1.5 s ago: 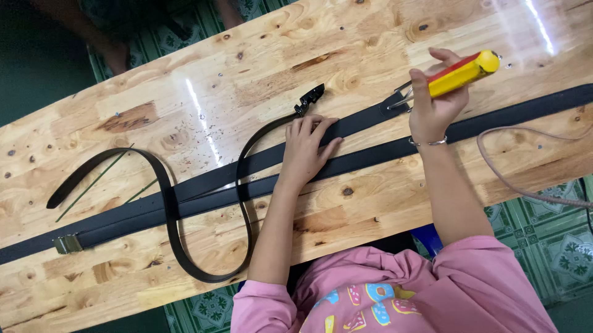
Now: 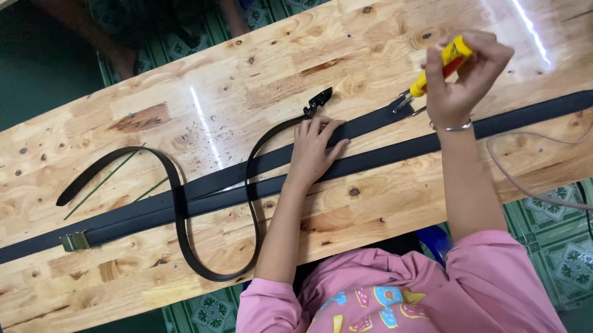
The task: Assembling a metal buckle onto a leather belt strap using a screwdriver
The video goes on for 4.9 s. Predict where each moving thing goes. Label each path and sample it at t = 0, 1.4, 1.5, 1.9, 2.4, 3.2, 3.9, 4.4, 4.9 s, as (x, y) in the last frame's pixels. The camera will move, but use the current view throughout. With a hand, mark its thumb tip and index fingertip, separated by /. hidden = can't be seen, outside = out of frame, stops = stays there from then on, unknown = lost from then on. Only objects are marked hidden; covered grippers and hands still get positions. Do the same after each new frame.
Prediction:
yellow and red screwdriver: (435, 72) (441, 66) (448, 65) (443, 74) (439, 66) (447, 62) (444, 58) (448, 60) (452, 61)
left hand: (347, 141)/(341, 123) (347, 141)/(343, 123) (347, 140)/(343, 123) (391, 184)/(389, 168) (453, 287)/(440, 259) (461, 292)/(451, 273) (453, 280)/(438, 263) (440, 277)/(443, 270) (384, 122)/(380, 111)
right hand: (436, 47)/(466, 43) (454, 44)/(464, 24) (460, 50)/(454, 28) (448, 58)/(447, 35) (447, 53)/(462, 32) (446, 54)/(459, 28) (439, 46)/(468, 18) (449, 62)/(452, 31) (449, 59)/(453, 32)

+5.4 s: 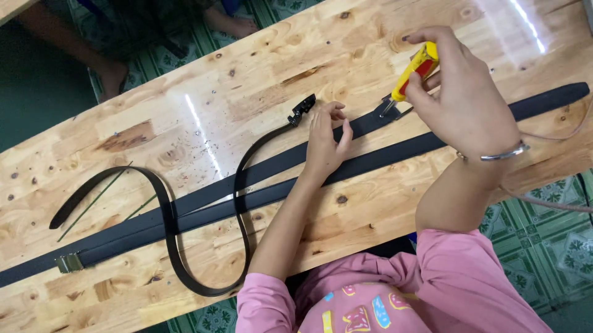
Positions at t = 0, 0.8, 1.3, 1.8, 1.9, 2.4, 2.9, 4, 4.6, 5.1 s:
left hand: (347, 123)/(344, 108) (347, 124)/(344, 108) (348, 124)/(347, 110) (348, 125)/(348, 111) (348, 125)/(349, 110) (348, 127)/(350, 113) (369, 139)/(362, 118) (370, 136)/(357, 118) stops
right hand: (414, 81)/(410, 41) (414, 77)/(405, 53) (393, 74)/(405, 47) (414, 89)/(405, 59) (394, 82)/(405, 63) (414, 83)/(409, 40) (418, 77)/(411, 47) (402, 72)/(417, 61) (410, 66)/(423, 44) (397, 75)/(417, 50)

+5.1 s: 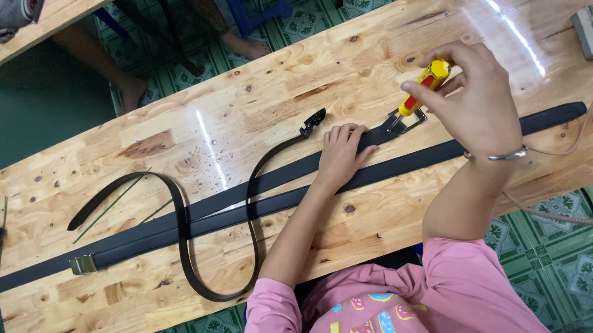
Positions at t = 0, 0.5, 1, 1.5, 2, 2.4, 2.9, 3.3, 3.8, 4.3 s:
yellow and red screwdriver: (420, 93) (415, 91) (424, 91) (432, 92) (428, 90) (424, 90) (432, 94) (434, 99) (451, 100) (459, 103)
left hand: (376, 147)/(365, 129) (377, 146)/(366, 131) (400, 138)/(386, 121) (399, 136)/(388, 120) (395, 135)/(387, 123) (392, 132)/(391, 124) (392, 132)/(388, 127) (389, 135)/(391, 128) (393, 135)/(390, 124) (390, 131)/(389, 128)
right hand: (404, 87)/(422, 66) (405, 84)/(425, 53) (432, 89)/(424, 64) (421, 81)/(438, 80) (428, 89)/(429, 53) (433, 97)/(423, 61) (419, 94)/(424, 63) (437, 102)/(429, 68) (450, 100)/(449, 70) (458, 106)/(463, 74)

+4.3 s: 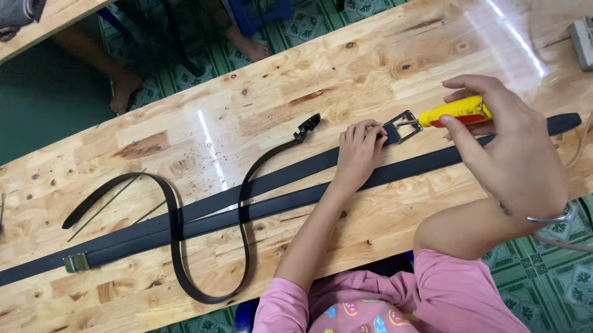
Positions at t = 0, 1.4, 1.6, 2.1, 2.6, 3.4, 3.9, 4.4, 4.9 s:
yellow and red screwdriver: (447, 114) (436, 99) (435, 95) stops
metal buckle with leather tab: (398, 129) (398, 129) (398, 129) (397, 132) (405, 119) (387, 124) (382, 121) (385, 120) (383, 128)
left hand: (383, 137)/(383, 134) (353, 126)/(358, 115) (346, 129)/(346, 110) (386, 148)/(377, 128) (385, 144)/(384, 138) (368, 129)/(367, 126) (360, 123)/(361, 122) (358, 126)/(357, 123) (356, 125)/(358, 124)
right hand: (444, 117)/(449, 86) (438, 120)/(452, 94) (435, 113)/(447, 88) (391, 150)/(384, 121) (407, 110)/(412, 111) (388, 112)/(390, 108) (391, 121)/(391, 108) (403, 113)/(405, 107) (392, 116)/(396, 113)

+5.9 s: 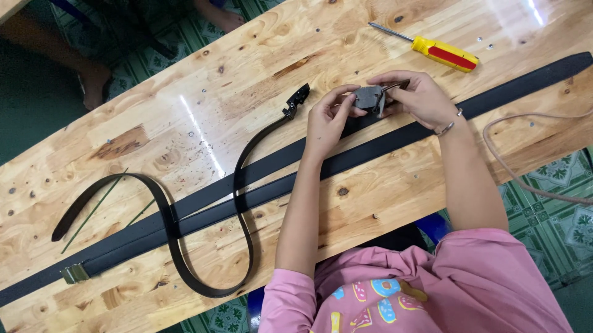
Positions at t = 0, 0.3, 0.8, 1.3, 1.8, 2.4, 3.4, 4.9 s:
left hand: (352, 97)/(359, 87) (354, 100)/(358, 91) (375, 112)/(368, 85) (355, 103)/(358, 87) (360, 105)/(367, 92) (366, 112)/(356, 86) (351, 103)/(352, 86) (348, 97)/(347, 88)
right hand: (382, 92)/(371, 81) (385, 101)/(379, 91) (377, 95)/(375, 88) (387, 78)/(379, 76) (382, 85)/(380, 83) (366, 89)/(364, 82) (373, 94)/(377, 74) (370, 94)/(372, 78)

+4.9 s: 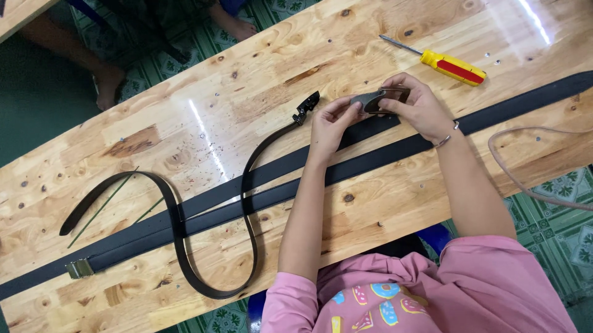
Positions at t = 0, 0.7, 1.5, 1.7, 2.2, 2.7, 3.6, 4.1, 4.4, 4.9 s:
metal buckle with leather tab: (381, 101) (385, 98) (386, 106) (389, 100) (392, 94) (385, 103) stops
left hand: (357, 105)/(357, 96) (368, 109)/(368, 99) (370, 125)/(371, 114) (366, 117)/(366, 105) (360, 108)/(366, 102) (364, 106)/(365, 101) (363, 105)/(365, 100) (365, 105)/(364, 99) (364, 107)/(363, 99) (365, 108)/(359, 93)
right hand: (379, 103)/(382, 87) (382, 99)/(385, 82) (380, 111)/(379, 93) (388, 103)/(387, 86) (392, 90)/(390, 72) (384, 96)/(384, 88) (381, 96)/(380, 87) (378, 99)/(378, 88) (380, 98)/(379, 87) (382, 97)/(382, 86)

